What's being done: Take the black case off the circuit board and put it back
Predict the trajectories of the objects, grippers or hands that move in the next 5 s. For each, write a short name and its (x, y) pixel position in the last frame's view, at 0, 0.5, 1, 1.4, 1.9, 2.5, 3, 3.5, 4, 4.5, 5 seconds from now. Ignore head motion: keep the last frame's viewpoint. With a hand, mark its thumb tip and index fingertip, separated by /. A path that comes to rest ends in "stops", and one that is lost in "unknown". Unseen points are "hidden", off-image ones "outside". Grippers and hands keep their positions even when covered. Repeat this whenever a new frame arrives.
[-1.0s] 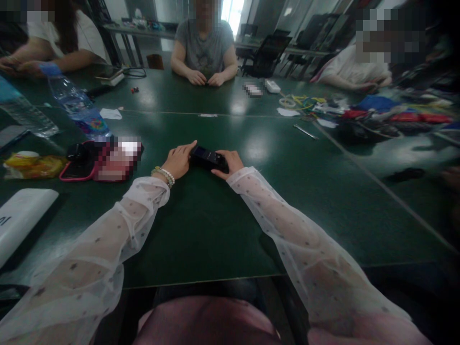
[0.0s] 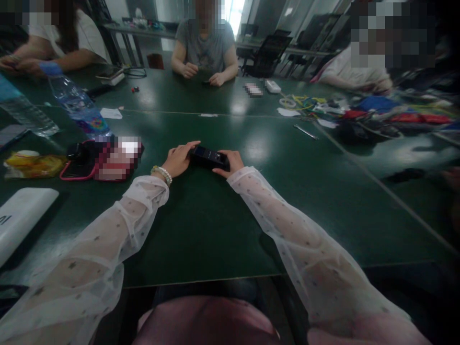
black plastic case: (211, 158) (209, 159) (208, 159) (208, 160) (209, 161) (209, 161) (212, 160) (213, 159) (213, 158) (218, 149) (228, 150)
left hand: (189, 157)/(199, 143) (199, 156)/(198, 148) (200, 161)/(199, 150) (199, 160)/(199, 151) (199, 156)/(199, 151) (198, 155)/(199, 151) (198, 153)/(198, 151) (196, 149)/(196, 153) (195, 147)/(194, 155) (192, 153)/(197, 148) (192, 155)/(198, 150)

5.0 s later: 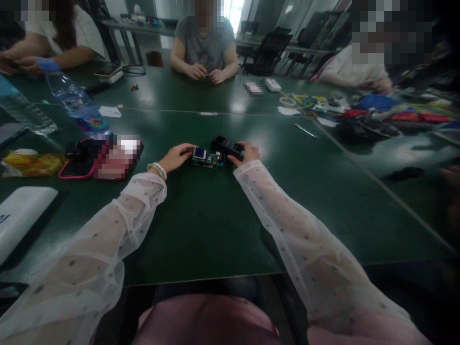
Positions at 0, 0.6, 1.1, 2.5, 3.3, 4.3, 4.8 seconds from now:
black plastic case: (228, 149) (227, 148) (227, 148) (211, 157) (207, 161) stops
right hand: (228, 158)/(237, 144) (229, 156)/(236, 142) (229, 157)/(237, 142) (216, 169)/(215, 151) (218, 159)/(215, 153) (220, 156)/(216, 153) (219, 156)/(216, 154)

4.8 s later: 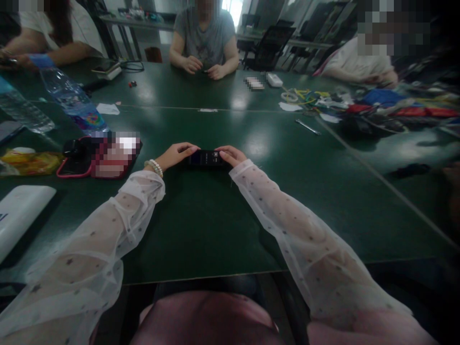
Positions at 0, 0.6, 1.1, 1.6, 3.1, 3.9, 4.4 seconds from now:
black plastic case: (207, 158) (208, 154) (210, 154) (239, 137) (217, 142) (208, 156) (206, 159)
left hand: (197, 147)/(199, 150) (193, 142)/(196, 147) (189, 149)/(196, 147) (192, 152)/(197, 147) (190, 153)/(196, 150) (193, 141)/(198, 146) (196, 145)/(198, 148)
right hand: (219, 153)/(216, 151) (220, 149)/(217, 152) (212, 166)/(216, 149) (236, 144)/(249, 135) (221, 153)/(228, 136) (212, 169)/(214, 151) unknown

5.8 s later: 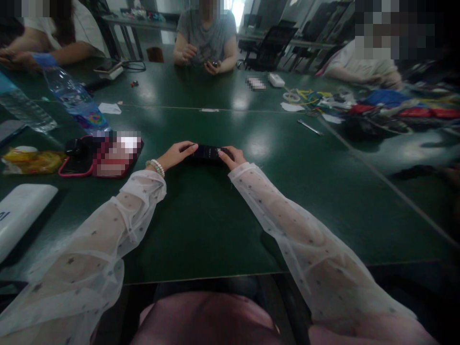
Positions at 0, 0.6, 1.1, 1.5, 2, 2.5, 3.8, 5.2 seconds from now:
black plastic case: (209, 154) (214, 152) (242, 139) (235, 144) (234, 143) (233, 146) (232, 137) (209, 158)
right hand: (219, 153)/(219, 152) (216, 160)/(222, 145) (241, 145)/(253, 137) (235, 151)/(245, 141) (234, 151)/(245, 141) (234, 152)/(244, 141) (234, 149)/(244, 135) (217, 159)/(218, 151)

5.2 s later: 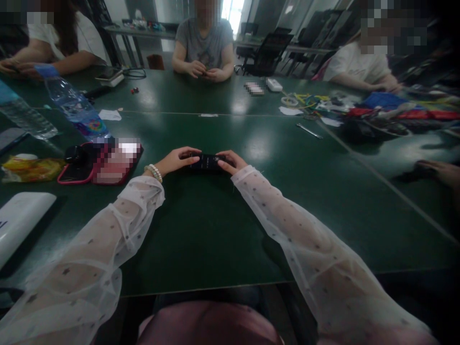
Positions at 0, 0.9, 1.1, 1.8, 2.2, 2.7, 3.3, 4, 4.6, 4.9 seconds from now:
black plastic case: (208, 163) (209, 164) (209, 164) (208, 162) (210, 158) (212, 159) (238, 143) (234, 148) stops
left hand: (199, 159)/(201, 152) (199, 158)/(200, 152) (199, 158)/(200, 152) (198, 154)/(199, 154) (195, 149)/(195, 158) (192, 149)/(196, 152) (195, 153)/(198, 152) (195, 160)/(198, 154) stops
right hand: (217, 164)/(217, 156) (219, 165)/(218, 156) (219, 165)/(218, 156) (218, 163)/(219, 156) (220, 160)/(219, 153) (216, 170)/(220, 152) (238, 151)/(248, 139) (236, 160)/(244, 143) stops

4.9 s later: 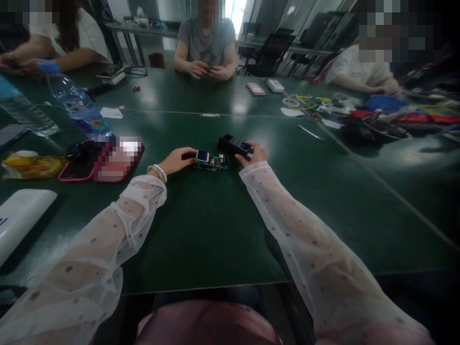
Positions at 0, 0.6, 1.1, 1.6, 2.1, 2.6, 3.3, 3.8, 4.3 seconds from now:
black plastic case: (236, 148) (215, 156) (214, 161) (213, 161) (205, 180) (207, 198) (204, 196) (207, 196) (248, 179)
green circuit board with small screen: (211, 161) (208, 167) hidden hidden hidden hidden hidden hidden (205, 193)
left hand: (196, 161)/(199, 154) (194, 158)/(198, 154) (196, 147)/(200, 151) (197, 149)/(197, 156) (188, 167)/(191, 172) (190, 191)/(191, 190) (188, 186)/(189, 186) stops
right hand: (236, 157)/(245, 144) (223, 167)/(227, 149) (220, 173)/(220, 156) (217, 173)/(219, 155) (211, 192)/(214, 173) (215, 208)/(218, 185) (213, 209)/(216, 185) (216, 211)/(221, 190) (246, 193)/(263, 179)

